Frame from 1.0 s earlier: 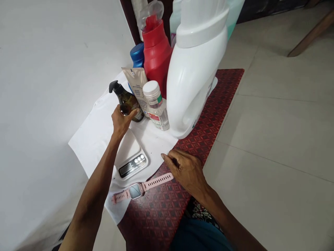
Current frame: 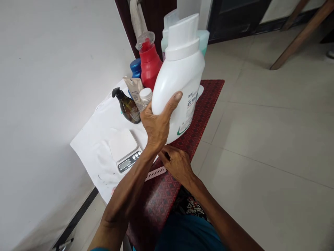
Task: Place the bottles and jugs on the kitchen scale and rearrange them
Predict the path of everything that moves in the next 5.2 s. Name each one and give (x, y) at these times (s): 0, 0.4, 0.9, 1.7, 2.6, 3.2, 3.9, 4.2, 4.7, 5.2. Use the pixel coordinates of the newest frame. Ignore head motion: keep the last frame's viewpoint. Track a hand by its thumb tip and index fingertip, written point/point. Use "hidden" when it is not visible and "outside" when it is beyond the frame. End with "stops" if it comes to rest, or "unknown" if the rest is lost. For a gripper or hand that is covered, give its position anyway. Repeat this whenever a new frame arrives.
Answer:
dark green pump bottle: (129, 108) (129, 108) (129, 108) (129, 108) (129, 108) (129, 108) (129, 108) (128, 107) (102, 118) (106, 138)
white detergent jug: (177, 87) (109, 101) (90, 133) (97, 127) (71, 127) (65, 127) (67, 119) stops
left hand: (177, 91)/(175, 97) (89, 119)/(94, 142) (75, 144)/(78, 158) unknown
right hand: (159, 150)/(163, 159) (157, 151)/(165, 161) (157, 151)/(168, 162) (156, 152)/(167, 163) (153, 153)/(165, 163) (153, 151)/(164, 161) (156, 150)/(166, 161) stops

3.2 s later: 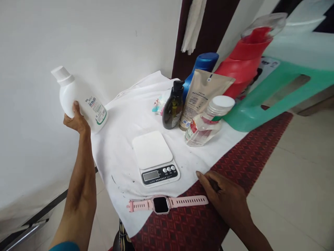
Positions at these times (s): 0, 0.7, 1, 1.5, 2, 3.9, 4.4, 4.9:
dark green pump bottle: (173, 108) (173, 108) (175, 105) (160, 112) (157, 143) (111, 91) (124, 91) (124, 91)
white detergent jug: (82, 103) (92, 93) stops
pink wet wipes pack: (158, 106) (158, 106) (158, 106) (158, 106) (158, 106) (158, 106) (158, 106) (158, 99)
left hand: (73, 99)/(77, 112) (173, 108)/(159, 98) (183, 110)/(170, 104) (167, 114)/(151, 106) (162, 148)/(146, 136) (120, 98)/(111, 98) (169, 112)/(156, 90) (159, 107)/(147, 100)
right hand: (198, 173)/(206, 188) (204, 173)/(215, 192) (206, 173)/(217, 192) (208, 174)/(218, 193) (205, 175)/(217, 193) (175, 153)/(178, 162) (174, 153)/(176, 161) (174, 153)/(173, 158)

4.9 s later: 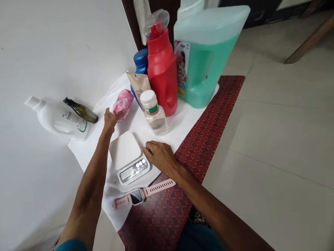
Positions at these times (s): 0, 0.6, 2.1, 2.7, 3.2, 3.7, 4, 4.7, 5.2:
pink wet wipes pack: (123, 104) (119, 148) (88, 130) (84, 131) stops
clear bottle with white cap: (154, 114) (154, 114) (154, 114) (154, 114) (151, 112) (99, 137) (107, 145) (109, 144) (92, 125)
left hand: (124, 111)/(115, 108) (120, 162)/(105, 143) (92, 135)/(77, 134) (110, 122)/(87, 116) (165, 120)/(148, 116) (116, 140)/(101, 134) (121, 147)/(106, 140) (108, 158)/(98, 145) (110, 130)/(97, 129)

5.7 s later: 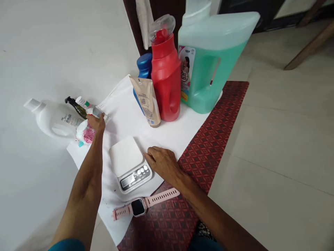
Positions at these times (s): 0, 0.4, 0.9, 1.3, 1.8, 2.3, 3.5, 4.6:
beige squeeze tube: (146, 101) (146, 101) (144, 99) (109, 123) (102, 147) (106, 149) (61, 139) (59, 141)
blue plastic bottle: (145, 70) (145, 70) (145, 70) (145, 70) (145, 70) (145, 70) (145, 70) (137, 96)
left hand: (103, 115)/(93, 113) (108, 107)/(90, 106) (161, 105)/(142, 100) (124, 130)/(103, 119) (115, 153)/(97, 142) (124, 162)/(110, 150) (81, 145)/(64, 145) (134, 104)/(127, 107)

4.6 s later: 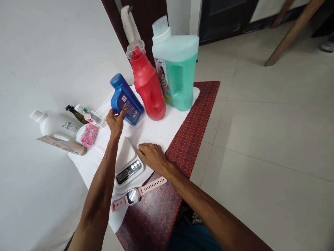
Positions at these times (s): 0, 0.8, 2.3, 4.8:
blue plastic bottle: (127, 101) (101, 142) (101, 113) (88, 112)
red detergent jug: (148, 84) (148, 84) (148, 84) (85, 144)
pink smartwatch: (133, 197) (133, 197) (132, 199) (112, 235)
left hand: (125, 108)/(120, 111) (99, 157)/(94, 150) (100, 113)/(92, 117) (68, 163)/(77, 173)
right hand: (138, 150)/(139, 154) (138, 150)/(142, 156) (131, 197)/(129, 191) (110, 221)/(98, 229)

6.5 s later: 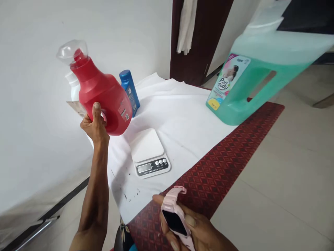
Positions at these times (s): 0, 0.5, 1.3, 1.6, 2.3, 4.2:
red detergent jug: (103, 98) (149, 87) (144, 87) (144, 87) (144, 87) hidden
large translucent green detergent jug: (258, 75) (258, 75) (258, 75) (242, 72) (207, 64) hidden
pink smartwatch: (175, 220) (195, 224) (242, 233) (211, 227) (219, 235) (166, 234)
left hand: (94, 99)/(96, 120) (144, 79)/(136, 98) (213, 79)/(192, 75) unknown

